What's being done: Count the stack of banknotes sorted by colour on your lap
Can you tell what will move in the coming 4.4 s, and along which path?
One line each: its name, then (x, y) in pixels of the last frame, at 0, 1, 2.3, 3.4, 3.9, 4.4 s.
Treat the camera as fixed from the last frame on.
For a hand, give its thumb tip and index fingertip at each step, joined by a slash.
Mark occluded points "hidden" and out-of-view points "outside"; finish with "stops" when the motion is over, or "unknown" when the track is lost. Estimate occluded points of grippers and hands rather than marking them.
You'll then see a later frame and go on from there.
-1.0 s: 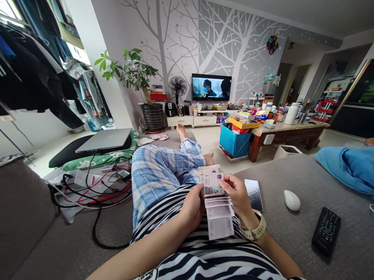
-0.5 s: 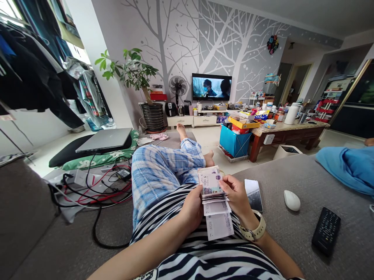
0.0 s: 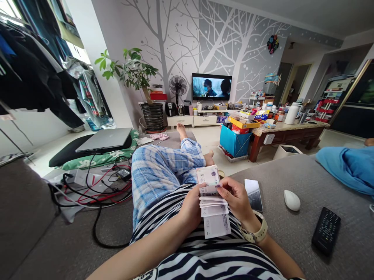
right hand: (217, 188)/(219, 193) (220, 178)/(225, 189) (219, 184)/(222, 192) (220, 182)/(220, 191) stops

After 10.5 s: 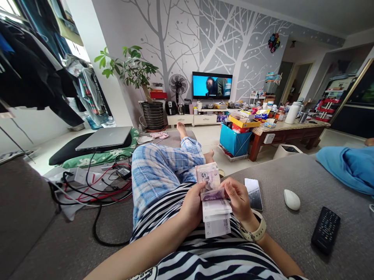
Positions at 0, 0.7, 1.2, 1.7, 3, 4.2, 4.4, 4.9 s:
stack of purple banknotes: (214, 200) (220, 195) (233, 201) (218, 190) (214, 202) (209, 201) stops
left hand: (208, 183)/(212, 181) (218, 181)/(219, 178) (230, 184)/(231, 183) (208, 175)/(216, 174) (202, 182)/(208, 182) stops
right hand: (225, 184)/(222, 196) (227, 177)/(230, 185) (239, 185)/(235, 190) (222, 173)/(220, 180) (218, 181)/(215, 189) (224, 184)/(218, 198) (219, 179)/(222, 190) (217, 178)/(221, 188)

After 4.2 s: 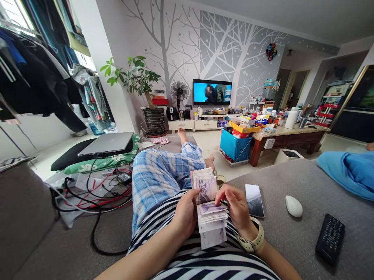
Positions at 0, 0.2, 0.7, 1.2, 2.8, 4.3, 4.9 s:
right hand: (224, 189)/(219, 204) (220, 184)/(223, 196) (217, 184)/(221, 194) (219, 185)/(221, 195) (223, 184)/(220, 197) (220, 184)/(224, 197) (219, 185)/(221, 196)

